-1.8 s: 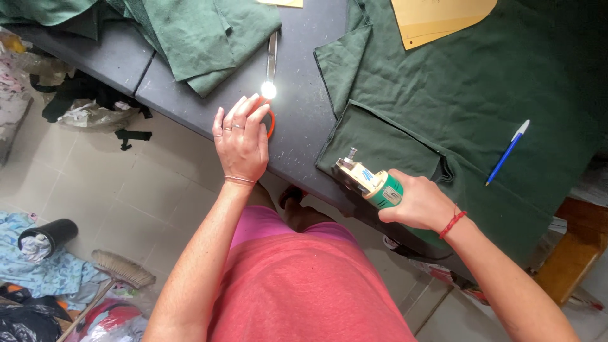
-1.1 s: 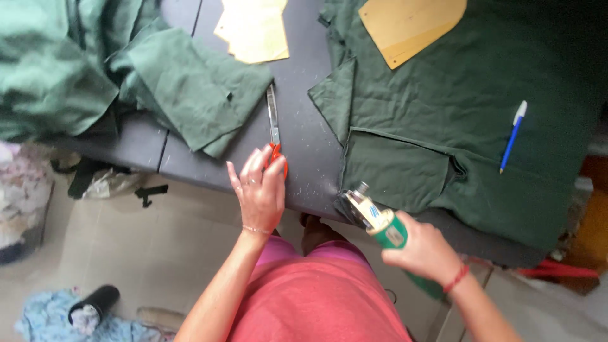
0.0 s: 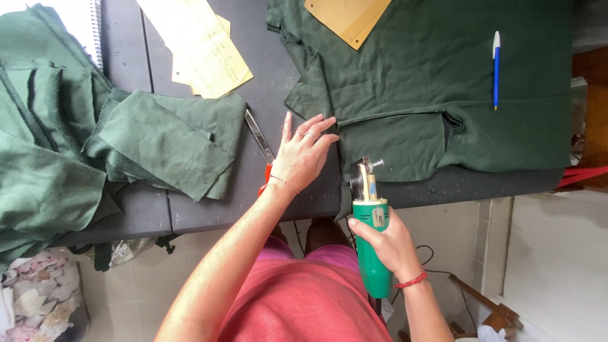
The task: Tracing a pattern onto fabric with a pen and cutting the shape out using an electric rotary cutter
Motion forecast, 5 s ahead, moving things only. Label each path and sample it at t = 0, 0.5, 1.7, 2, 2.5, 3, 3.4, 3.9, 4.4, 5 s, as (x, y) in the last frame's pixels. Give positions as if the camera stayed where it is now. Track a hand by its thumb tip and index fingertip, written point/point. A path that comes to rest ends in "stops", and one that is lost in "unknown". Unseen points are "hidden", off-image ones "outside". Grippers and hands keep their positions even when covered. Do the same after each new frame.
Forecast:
green electric rotary cutter: (371, 223) (368, 200) (367, 203) (367, 194) (367, 173) (368, 160) (368, 166) (392, 231) (514, 233) (499, 206)
green fabric pocket piece: (397, 146) (397, 146) (397, 146) (397, 146) (397, 146) (397, 146) (397, 146) (397, 146) (408, 154) (390, 184)
left hand: (325, 146)/(334, 140) (324, 144)/(335, 134) (322, 149)/(335, 141) (323, 148)/(334, 141) (323, 146)/(333, 140) (323, 144)/(333, 137) (326, 139)/(333, 134) (312, 129)/(325, 120) (373, 161)/(347, 153) (361, 200)/(355, 192)
right hand: (344, 223)/(363, 216) (341, 198)/(360, 195) (341, 202)/(361, 198) (341, 194)/(360, 191) (338, 173)/(359, 172) (339, 161)/(359, 159) (341, 167)/(361, 162) (380, 245)/(380, 223) (493, 242)/(490, 239) (481, 217)/(483, 205)

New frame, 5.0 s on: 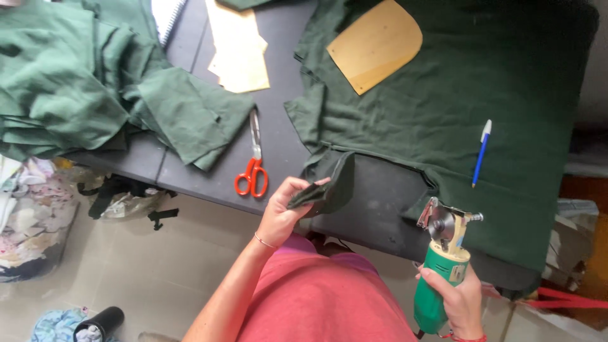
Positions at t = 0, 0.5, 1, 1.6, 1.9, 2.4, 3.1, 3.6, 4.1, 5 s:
green electric rotary cutter: (444, 266) (398, 251) (380, 245) (368, 240) (372, 238) (393, 276) (489, 321) (470, 294) (478, 276) (538, 276)
green fabric pocket piece: (333, 188) (271, 167) (240, 156) (214, 146) (124, 180) hidden hidden hidden hidden hidden
left hand: (313, 203)/(308, 193) (273, 180)/(270, 171) (251, 170)/(264, 157) (225, 164)/(236, 154) (152, 174)/(167, 163) (189, 130)/(201, 123) (424, 226)/(409, 231) (453, 237)/(474, 239) (451, 243)/(475, 239) (460, 242)/(482, 240)
right hand: (424, 270)/(431, 261) (377, 254)/(388, 248) (357, 248)/(366, 247) (345, 242)/(360, 239) (348, 242)/(361, 238) (373, 277)/(383, 277) (471, 315)/(473, 318) (462, 282)/(454, 289) (476, 257)/(463, 274) (518, 260)/(517, 272)

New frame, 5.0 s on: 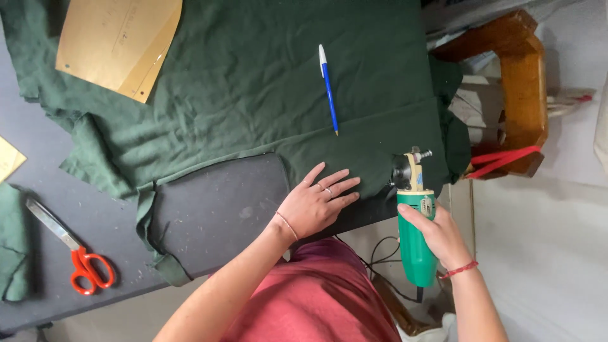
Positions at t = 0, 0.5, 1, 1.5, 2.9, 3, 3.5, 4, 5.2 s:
green electric rotary cutter: (416, 211) (424, 172) (431, 133) (419, 101) (375, 131) (403, 142) (463, 206) (443, 221) (415, 211)
green fabric pocket piece: (340, 163) (340, 163) (340, 163) (340, 163) (324, 176) (324, 172) (308, 195) (268, 232) (294, 243)
left hand: (340, 205)/(358, 194) (340, 128)/(341, 123) (368, 176)/(376, 149) (362, 177)/(371, 155) (298, 203)/(276, 185) (300, 207)/(278, 198) (283, 223)/(270, 230) (243, 234)/(233, 232) (298, 195)/(298, 180)
right hand: (389, 208)/(402, 210) (402, 177)/(414, 169) (415, 150)/(421, 125) (422, 127)/(415, 106) (375, 162)/(357, 127) (400, 169)/(387, 137) (452, 219)/(445, 214) (430, 230)/(427, 219) (402, 220)/(400, 213)

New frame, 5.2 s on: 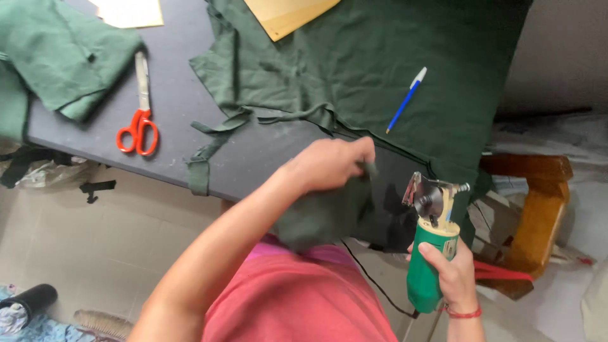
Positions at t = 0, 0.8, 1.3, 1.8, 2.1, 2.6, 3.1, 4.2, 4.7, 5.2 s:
green electric rotary cutter: (435, 244) (392, 268) (382, 277) (370, 245) (371, 243) (370, 243) (372, 231) (374, 211) (372, 190) (371, 168)
green fabric pocket piece: (325, 211) (312, 166) (304, 161) stops
left hand: (355, 173)/(362, 160) (285, 163)/(292, 139) (325, 209)/(339, 214) (323, 198)/(341, 193) (325, 199)/(341, 191) (324, 198)/(341, 189) (325, 199)/(341, 190) (328, 195)/(340, 191) (332, 191)/(340, 187) (333, 189)/(338, 187)
right hand: (421, 245)/(419, 241) (380, 264)/(382, 264) (369, 272)/(372, 275) (355, 239)/(362, 233) (349, 239)/(366, 239) (350, 238)/(367, 240) (351, 229)/(369, 231) (353, 209)/(370, 211) (351, 186)/(368, 191) (350, 164)/(368, 171)

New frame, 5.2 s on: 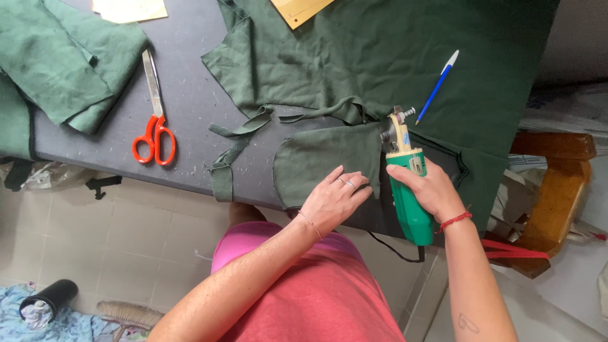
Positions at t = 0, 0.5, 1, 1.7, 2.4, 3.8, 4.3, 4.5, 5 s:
green electric rotary cutter: (406, 171) (419, 241) (416, 228) (406, 205) (386, 182) (392, 176) (371, 163) (360, 153) (344, 141)
green fabric pocket piece: (327, 161) (314, 182) (320, 183) (300, 174) (299, 176) (314, 189) (317, 184) stops
left hand: (363, 192)/(368, 190) (317, 228)/(324, 230) (335, 200)/(320, 157) (339, 206)/(349, 196) (337, 206)/(347, 196) (311, 181)/(304, 156) (309, 180)/(296, 151) (309, 181)/(294, 148) (310, 181)/(278, 142)
right hand: (383, 168)/(399, 173) (407, 244)/(408, 231) (403, 237)/(408, 220) (389, 223)/(396, 196) (370, 201)/(375, 172) (375, 197)/(378, 162) (356, 185)/(360, 155) (345, 177)/(355, 150) (331, 169)/(343, 141)

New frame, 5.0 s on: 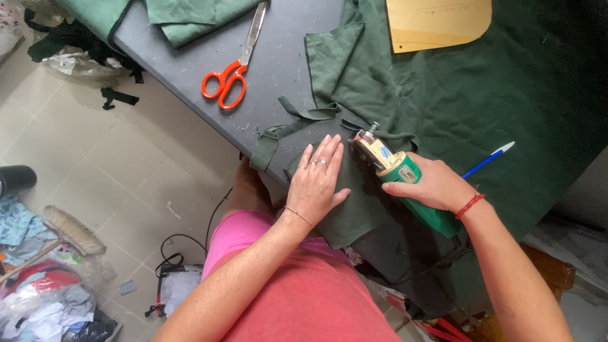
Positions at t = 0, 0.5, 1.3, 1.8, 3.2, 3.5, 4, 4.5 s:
green electric rotary cutter: (401, 173) (394, 160) (439, 250) (400, 247) (316, 186) (317, 185) (322, 194) (334, 225)
green fabric pocket piece: (346, 198) (346, 198) (339, 201) (318, 199) outside outside stops
left hand: (345, 192)/(341, 145) (344, 195)/(338, 143) (310, 181)/(315, 170) (304, 186)/(288, 175) (33, 22)/(58, 18) (4, 2)/outside (95, 15)/(87, 11) (286, 143)/(290, 134)
right hand: (380, 191)/(396, 172) (375, 179)/(386, 153) (428, 253)/(420, 246) (386, 246)/(390, 240) (308, 177)/(306, 184) (307, 177)/(312, 182) (311, 188)/(315, 191) (322, 215)/(334, 217)

